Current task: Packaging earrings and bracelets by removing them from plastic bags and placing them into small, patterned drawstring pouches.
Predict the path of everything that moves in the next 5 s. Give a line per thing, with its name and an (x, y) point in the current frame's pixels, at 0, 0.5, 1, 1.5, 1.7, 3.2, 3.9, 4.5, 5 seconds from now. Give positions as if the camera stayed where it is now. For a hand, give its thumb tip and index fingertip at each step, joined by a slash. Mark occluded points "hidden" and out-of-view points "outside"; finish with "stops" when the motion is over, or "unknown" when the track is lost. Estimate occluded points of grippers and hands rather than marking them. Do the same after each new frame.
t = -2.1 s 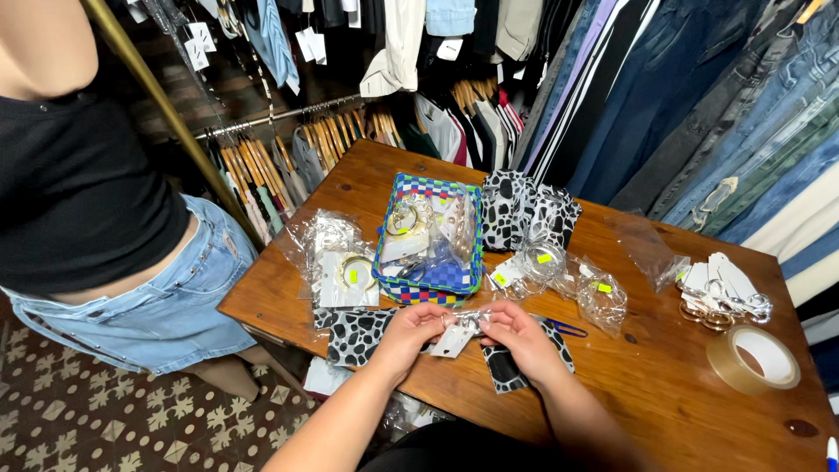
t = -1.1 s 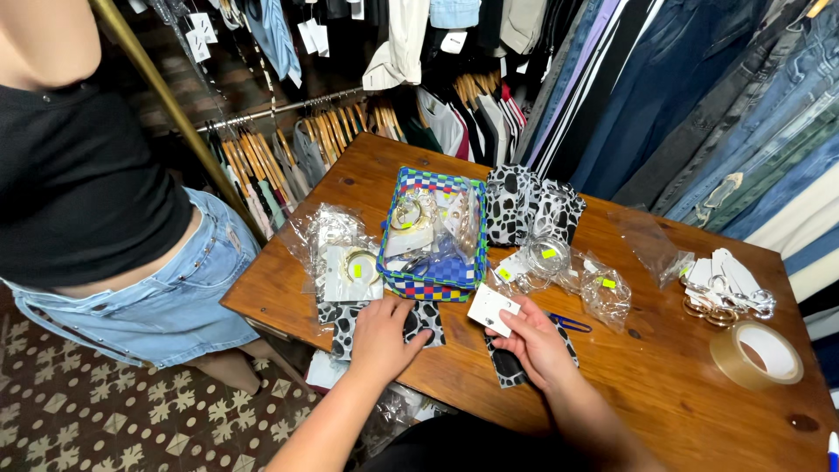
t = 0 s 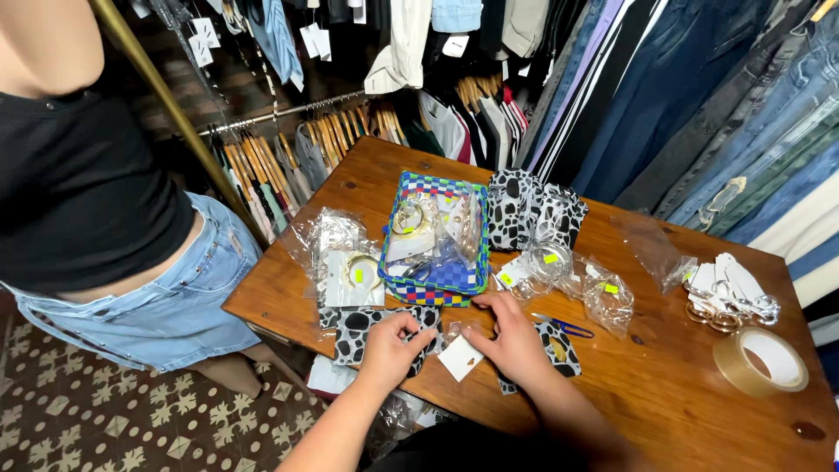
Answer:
small white earring card in clear bag: (460, 355) (460, 377) (460, 377) (460, 377) (460, 377) (460, 377) (463, 370) (464, 367) (456, 353)
black and grey spotted pouch: (393, 336) (449, 357) (433, 361) (436, 347) (439, 352) (435, 335) (431, 344) (425, 342) (435, 350)
left hand: (434, 334)/(417, 336) (448, 334)/(436, 342) (447, 351)/(428, 347) (444, 325)/(441, 314) (446, 328)/(448, 333) (441, 334)/(431, 318) (415, 331)/(420, 322) (415, 337)/(417, 314) (432, 335)/(428, 326)
right hand: (465, 333)/(475, 301) (492, 392)/(459, 346) (456, 334)/(460, 335) (454, 337)/(459, 332) (450, 344)/(459, 336) (447, 351)/(449, 343) (445, 371)/(447, 367) (470, 368)/(463, 334) (473, 351)/(475, 342)

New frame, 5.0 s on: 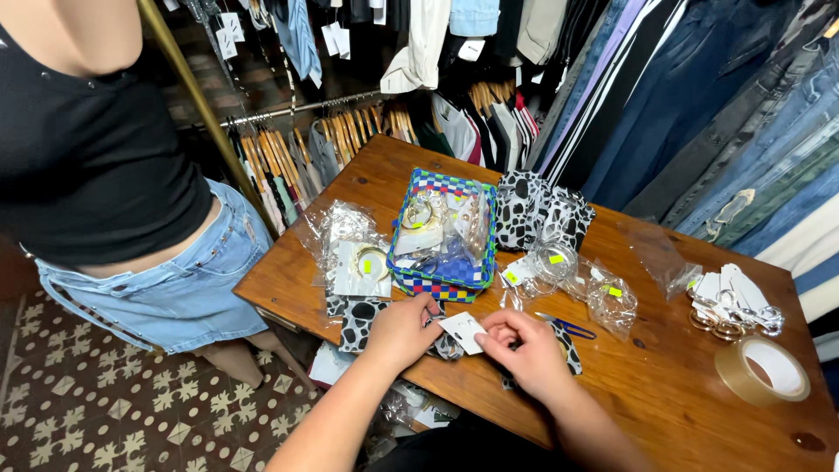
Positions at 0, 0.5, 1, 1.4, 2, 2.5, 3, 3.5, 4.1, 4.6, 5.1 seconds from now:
small white earring card in clear bag: (463, 332) (476, 340) (485, 339) (498, 341) (500, 341) (470, 329) (450, 338) (496, 318) (460, 332) (448, 343) (453, 345)
black and grey spotted pouch: (439, 338) (451, 335) (436, 302) (458, 298) (475, 300) (430, 294) (450, 330) (447, 333) (440, 328) (443, 323) (448, 321)
left hand: (438, 324)/(434, 316) (446, 323)/(441, 317) (469, 334)/(466, 326) (489, 346)/(478, 350) (487, 348)/(478, 352) (459, 330)/(456, 339) (447, 325)/(437, 334) (445, 331)/(439, 335) (440, 327)/(432, 325) stops
right hand: (477, 340)/(480, 333) (471, 343)/(478, 343) (481, 337)/(484, 341) (489, 328)/(498, 330) (489, 326)/(509, 317) (485, 324)/(479, 310) (470, 360)/(471, 332) (505, 327)/(508, 317) (475, 341)/(471, 339) (459, 351)/(460, 352) (465, 348)/(468, 350)

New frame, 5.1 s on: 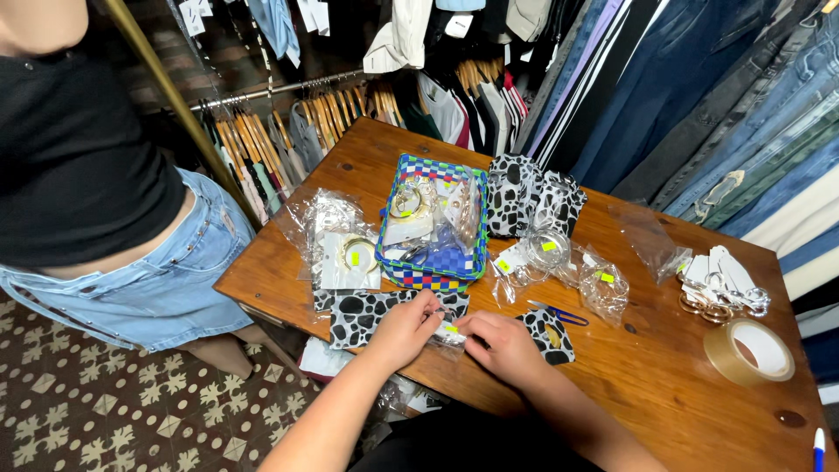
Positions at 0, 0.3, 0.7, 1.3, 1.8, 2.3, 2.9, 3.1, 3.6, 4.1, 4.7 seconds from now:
small white earring card in clear bag: (450, 334) (448, 337) (448, 335) (451, 329) (454, 317) hidden hidden hidden hidden hidden hidden
black and grey spotted pouch: (443, 309) (445, 311) (442, 308) (441, 311) (444, 330) (459, 359) (457, 348) (472, 346) (482, 340) (483, 331) (558, 195)
left hand: (440, 318)/(434, 315) (434, 317)/(432, 311) (431, 325)/(430, 314) (443, 325)/(439, 322) (442, 308)/(442, 307) (448, 338)/(441, 340) (450, 329)/(458, 320) (464, 348)/(462, 341) (476, 338)/(473, 339) (473, 310)/(477, 318) (437, 299)/(443, 285)
right hand: (461, 336)/(465, 338) (462, 342)/(466, 347) (462, 340)/(469, 345) (459, 327)/(467, 334) (462, 339)/(462, 324) (467, 335)/(464, 336) (463, 342)/(469, 341) (478, 334)/(480, 333) (497, 329)/(505, 327) (485, 341)/(481, 305) (569, 185)/(573, 187)

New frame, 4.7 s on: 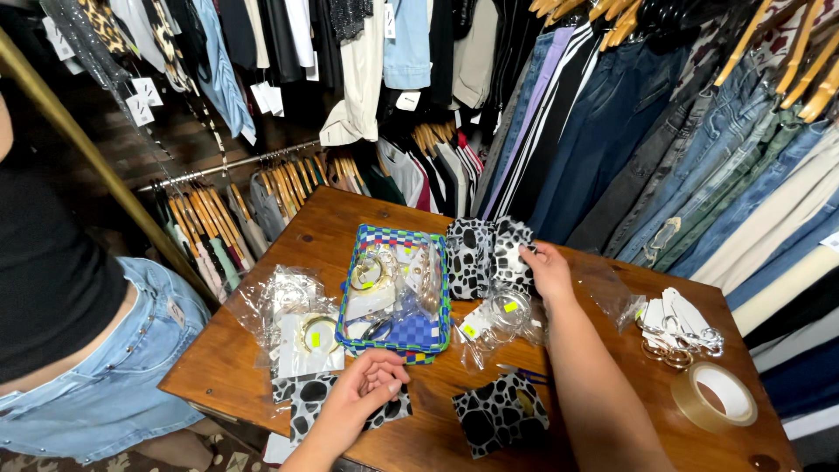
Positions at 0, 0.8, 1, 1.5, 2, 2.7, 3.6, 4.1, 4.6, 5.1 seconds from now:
black and grey spotted pouch: (328, 404) (350, 400) (348, 397) (384, 404) (398, 416) (414, 415) stops
bagged white card with gold earrings: hidden hidden hidden hidden hidden hidden hidden (398, 226) (360, 287) (364, 299)
left hand: (398, 382)/(403, 365) (373, 425)/(378, 397) (372, 405)/(372, 404) (419, 406)/(413, 410) (410, 278)/(407, 264) (447, 271)/(424, 264) (436, 292)/(416, 289) (392, 241)/(394, 252) (354, 305)/(351, 319) (358, 316)/(352, 335)
right hand: (520, 247)/(525, 246) (472, 376)/(466, 352) (464, 391)/(458, 368) (427, 416)/(425, 406) (439, 442)/(437, 423) (444, 427)/(445, 420) (443, 419)/(448, 422) (466, 393)/(461, 395) (417, 261)/(417, 262) (422, 236)/(420, 237)

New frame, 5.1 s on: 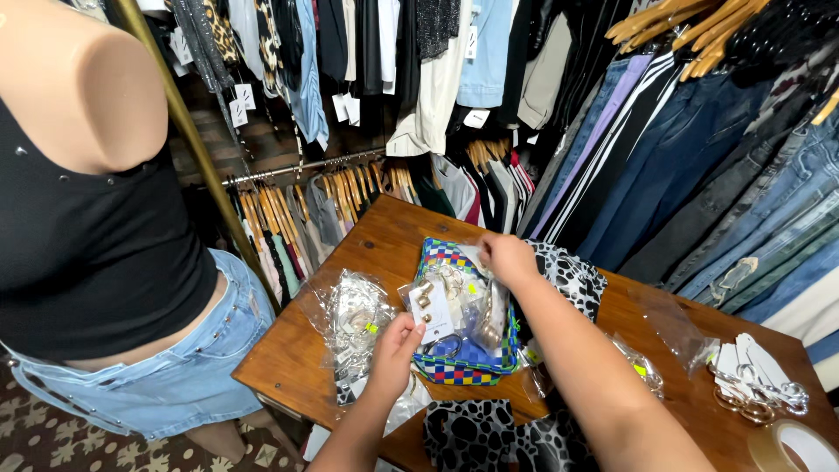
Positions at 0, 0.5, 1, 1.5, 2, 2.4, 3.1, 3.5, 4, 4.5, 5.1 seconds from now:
black and grey spotted pouch: (469, 434) (469, 434) (469, 434) (469, 434) (474, 433) (476, 430) (499, 433) (497, 431) (501, 433) (501, 438) (506, 431)
bagged white card with gold earrings: (429, 309) (445, 313) (476, 323) (513, 352) (578, 411) (552, 414) (552, 443) (552, 443) (552, 443) (552, 443) hidden
bagged white card with metallic earrings: (477, 258) (492, 270) (487, 328) (524, 354) (586, 416) (559, 418) (555, 443) (555, 443) (555, 443) (555, 443) hidden
left hand: (421, 325)/(414, 343) (433, 319)/(419, 337) (463, 340)/(455, 315) (505, 373)/(492, 339) (497, 459)/(496, 447) (514, 466)/(503, 470) (491, 400)/(489, 387) (490, 396)/(491, 399) (495, 405)/(495, 413) (498, 409)/(496, 416) (500, 407)/(499, 424)
right hand: (483, 252)/(481, 253) (514, 271)/(513, 262) (499, 314)/(500, 312) (511, 351)/(503, 339) (574, 406)/(572, 412) (546, 417)/(549, 394) (528, 391)/(516, 383) (524, 399)/(541, 402) (526, 401)/(517, 401) (517, 403)/(510, 405) (506, 419)/(504, 416)

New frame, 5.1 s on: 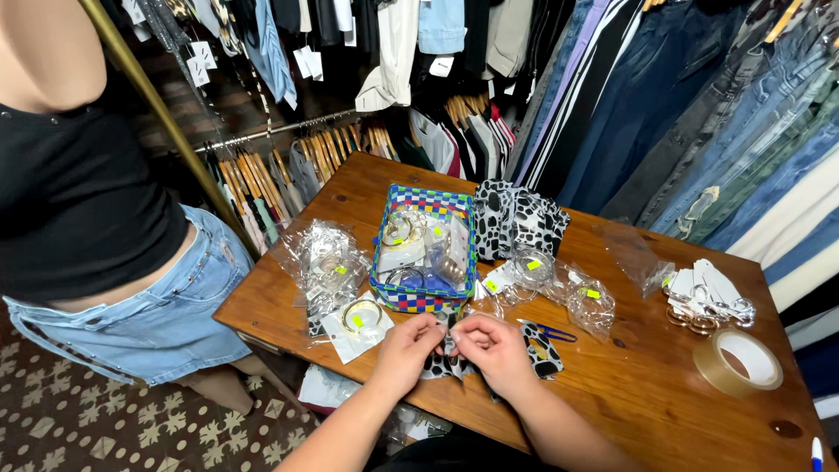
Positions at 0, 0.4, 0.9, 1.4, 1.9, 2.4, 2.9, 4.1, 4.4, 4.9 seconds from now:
black and grey spotted pouch: (447, 346) (444, 336) (437, 336) (432, 326) (438, 329) (439, 336) (444, 350) (444, 353) (451, 357) (432, 363)
bagged white card with gold earrings: hidden hidden hidden hidden hidden hidden (488, 340) (489, 328) (473, 329) (461, 350)
bagged white card with metallic earrings: hidden hidden hidden hidden hidden hidden (493, 343) (497, 328) (481, 327) (466, 351)
left hand: (446, 328)/(445, 343) (443, 324)/(433, 328) (420, 332)/(418, 313) (419, 342)/(434, 315) (438, 337)/(427, 336) (432, 340)/(423, 318) (432, 336)/(433, 320) (435, 330)/(438, 331) (442, 339)/(448, 333) (429, 349)/(438, 331)
right hand: (453, 339)/(451, 337) (464, 330)/(464, 331) (452, 338)/(463, 332) (450, 340)/(450, 327) (448, 337)/(454, 328) (449, 336)/(465, 331) (492, 358)/(503, 329) (498, 330)/(510, 313) (469, 336)/(489, 323) (460, 355)/(469, 351)

